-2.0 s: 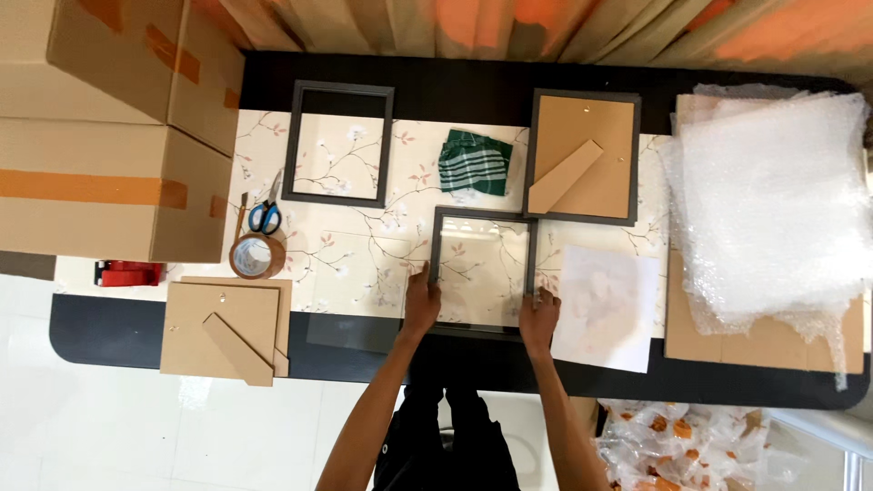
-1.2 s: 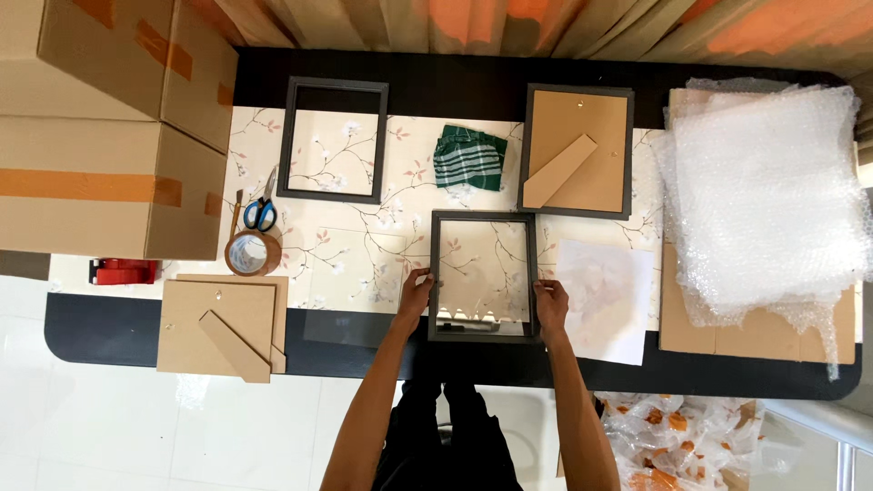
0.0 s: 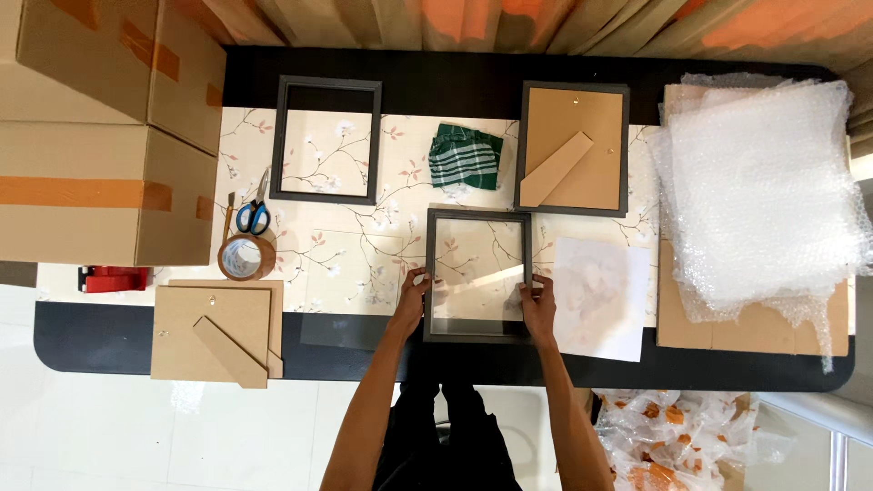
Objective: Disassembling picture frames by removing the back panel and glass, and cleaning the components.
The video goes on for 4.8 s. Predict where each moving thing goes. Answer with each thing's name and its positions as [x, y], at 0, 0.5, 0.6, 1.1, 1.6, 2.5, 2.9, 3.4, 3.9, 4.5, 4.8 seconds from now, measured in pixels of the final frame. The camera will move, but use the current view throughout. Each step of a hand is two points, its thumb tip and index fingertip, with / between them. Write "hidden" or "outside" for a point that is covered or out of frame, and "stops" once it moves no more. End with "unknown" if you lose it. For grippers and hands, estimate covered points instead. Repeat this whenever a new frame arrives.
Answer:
clear glass pane: [477, 276] [478, 273] [478, 273] [479, 270] [482, 274] [464, 287] [366, 294] [348, 291] stops
left hand: [425, 274]/[428, 271] [430, 277]/[425, 261] [430, 276]/[429, 263] [428, 266]/[436, 262] [453, 266]/[445, 267] [425, 275]/[421, 274] [324, 287]/[321, 287] [306, 287]/[301, 288] stops
right hand: [525, 284]/[532, 278] [521, 285]/[531, 275] [519, 285]/[530, 275] [513, 286]/[526, 273] [523, 283]/[531, 275] [514, 288]/[512, 286] [413, 305]/[416, 303] [390, 294]/[393, 297] [392, 292]/[395, 293] [390, 298]/[396, 293] [392, 294]/[401, 288]

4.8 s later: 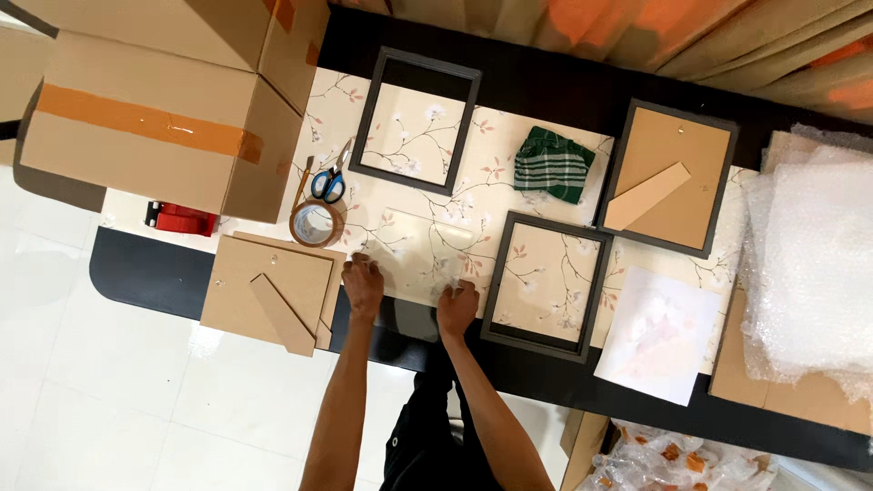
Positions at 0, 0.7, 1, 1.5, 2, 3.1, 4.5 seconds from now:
dark grey picture frame: [547, 286] [547, 286] [547, 286] [548, 289] [528, 285] [415, 117] [412, 121]
left hand: [372, 264]/[367, 261] [365, 271]/[363, 266] [372, 274]/[365, 262] [493, 320]/[488, 312] [478, 314]/[468, 307] [361, 151]/[352, 141] [487, 182]/[490, 171]
right hand: [454, 288]/[462, 283] [452, 287]/[454, 278] [455, 292]/[456, 281] [591, 331]/[608, 324] [575, 337]/[585, 325] [457, 188]/[468, 155] [621, 256]/[621, 244]

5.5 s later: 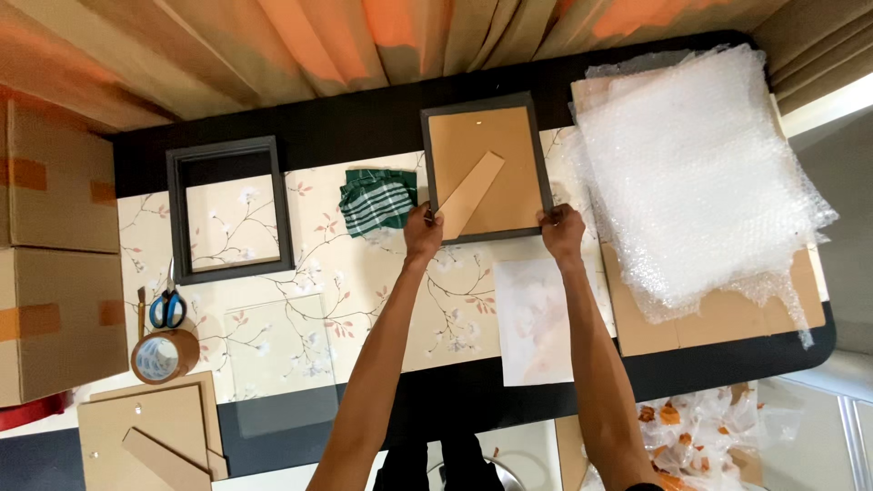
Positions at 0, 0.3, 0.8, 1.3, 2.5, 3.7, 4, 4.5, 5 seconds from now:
dark grey picture frame: [486, 168] [468, 200] [412, 314] [412, 330] stops
brown back panel with stand: [486, 168] [467, 200] [409, 317] [407, 337] [399, 334] [402, 333] [406, 322] [260, 366] [101, 484]
left hand: [439, 217]/[431, 202] [418, 255]/[411, 237] [366, 367]/[356, 352] [367, 383]/[359, 365] [397, 361]/[388, 339] [398, 358]/[390, 333] [369, 355]/[353, 336] [260, 403]/[256, 397] outside
right hand: [540, 213]/[551, 212] [527, 249]/[536, 249] [470, 361]/[482, 358] [465, 376]/[478, 370] [428, 339]/[434, 318] [460, 320]/[457, 329] [463, 319]/[455, 327] [323, 377]/[323, 354] [192, 417]/[187, 404]

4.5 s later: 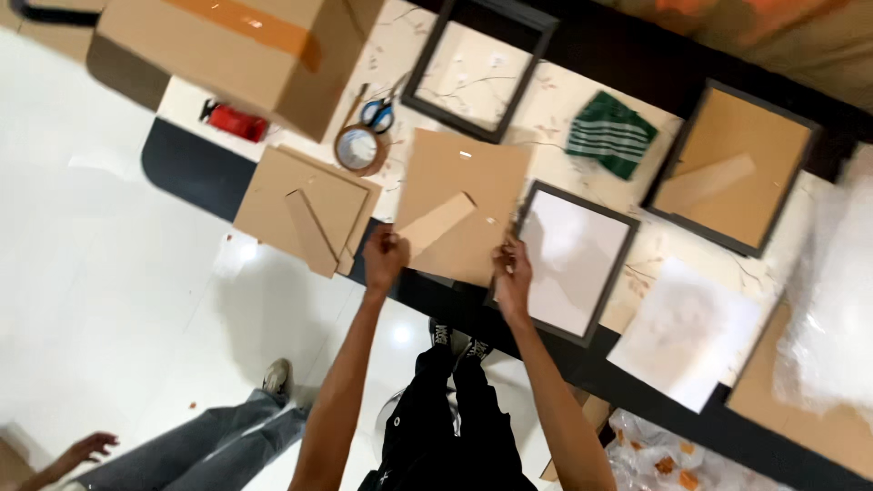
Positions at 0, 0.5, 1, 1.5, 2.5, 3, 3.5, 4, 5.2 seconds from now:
brown back panel with stand: [460, 207] [299, 215] [299, 207] [299, 207] [305, 212] stops
white paper sheet: [566, 262] [566, 262] [566, 262] [566, 262] [566, 262] [566, 262] [567, 261] [570, 261] [666, 312]
left hand: [402, 239]/[402, 233] [314, 281]/[310, 277] [310, 261]/[302, 264] [308, 262]/[292, 267] [523, 252]/[526, 232] [521, 262]/[530, 238] [515, 263]/[525, 247] stops
right hand: [498, 250]/[508, 233] [368, 212]/[369, 200] [366, 200]/[362, 187] [367, 209]/[363, 190] [603, 296]/[618, 286] [617, 255]/[635, 238] [611, 244]/[631, 230] [605, 244]/[626, 230] [698, 355]/[700, 356]

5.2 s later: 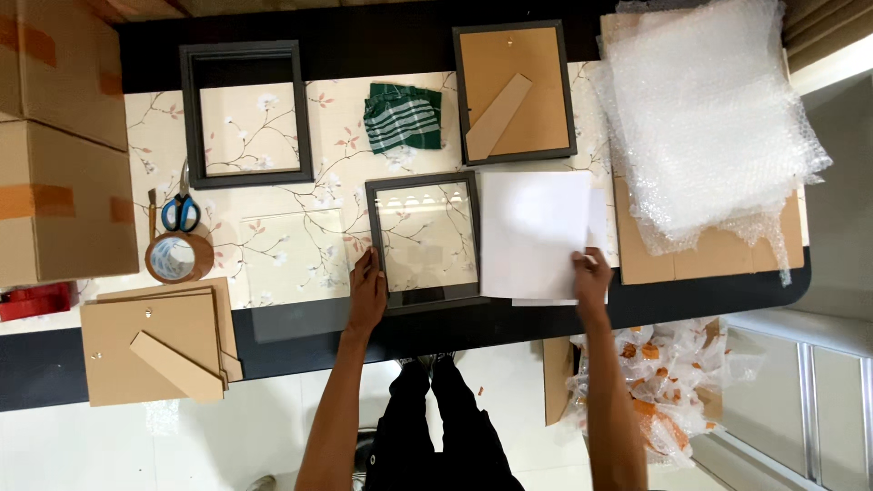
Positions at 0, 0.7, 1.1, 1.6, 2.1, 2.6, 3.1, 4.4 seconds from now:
white paper sheet: [535, 235] [561, 244] stops
green striped cloth: [402, 117] [402, 117] [402, 117] [402, 117] [404, 124] [407, 185] [407, 194] [467, 194]
left hand: [380, 273]/[377, 250] [378, 273]/[375, 249] [379, 273]/[376, 251] [379, 275]/[379, 252] [377, 272]/[373, 248] [376, 276]/[372, 248] [405, 310]/[378, 267] [407, 314]/[381, 269]
right hand: [576, 256]/[578, 256] [603, 257]/[605, 260] [606, 252]/[613, 251] [448, 170]/[444, 157] [412, 146]/[401, 134] [397, 221]/[377, 200] [390, 230]/[381, 202] [455, 217]/[450, 192]

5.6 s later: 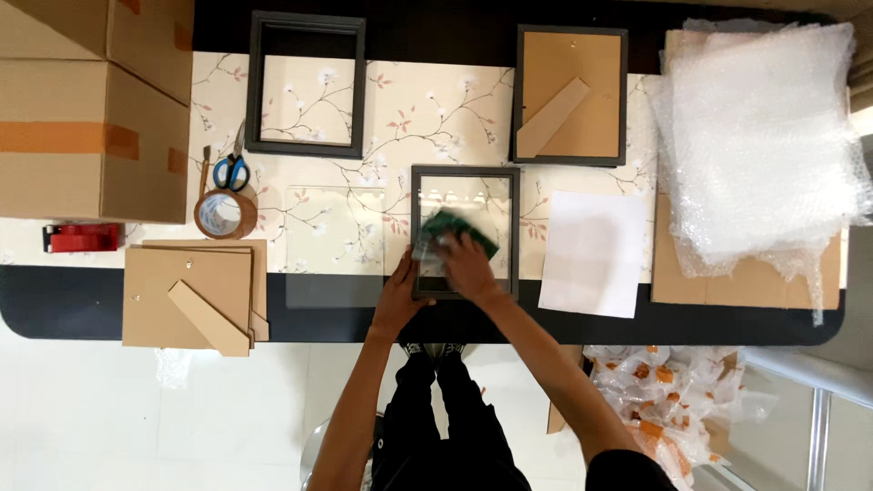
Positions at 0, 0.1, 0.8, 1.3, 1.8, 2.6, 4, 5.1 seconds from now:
green striped cloth: [454, 240] [451, 266] [502, 286] [453, 269] [456, 201] [511, 272] [470, 132] [470, 132]
left hand: [437, 304]/[420, 262] [437, 301]/[419, 261] [439, 301]/[419, 254] [437, 303]/[420, 256] [438, 304]/[419, 256] [442, 302]/[422, 254] [443, 296]/[421, 248] [418, 254]/[419, 255]
right hand: [445, 268]/[434, 248] [445, 286]/[435, 271] [496, 313]/[479, 287] [444, 291]/[434, 265] [444, 226]/[433, 200] [498, 293]/[492, 267] [509, 220]/[516, 203] [526, 254]/[527, 248]

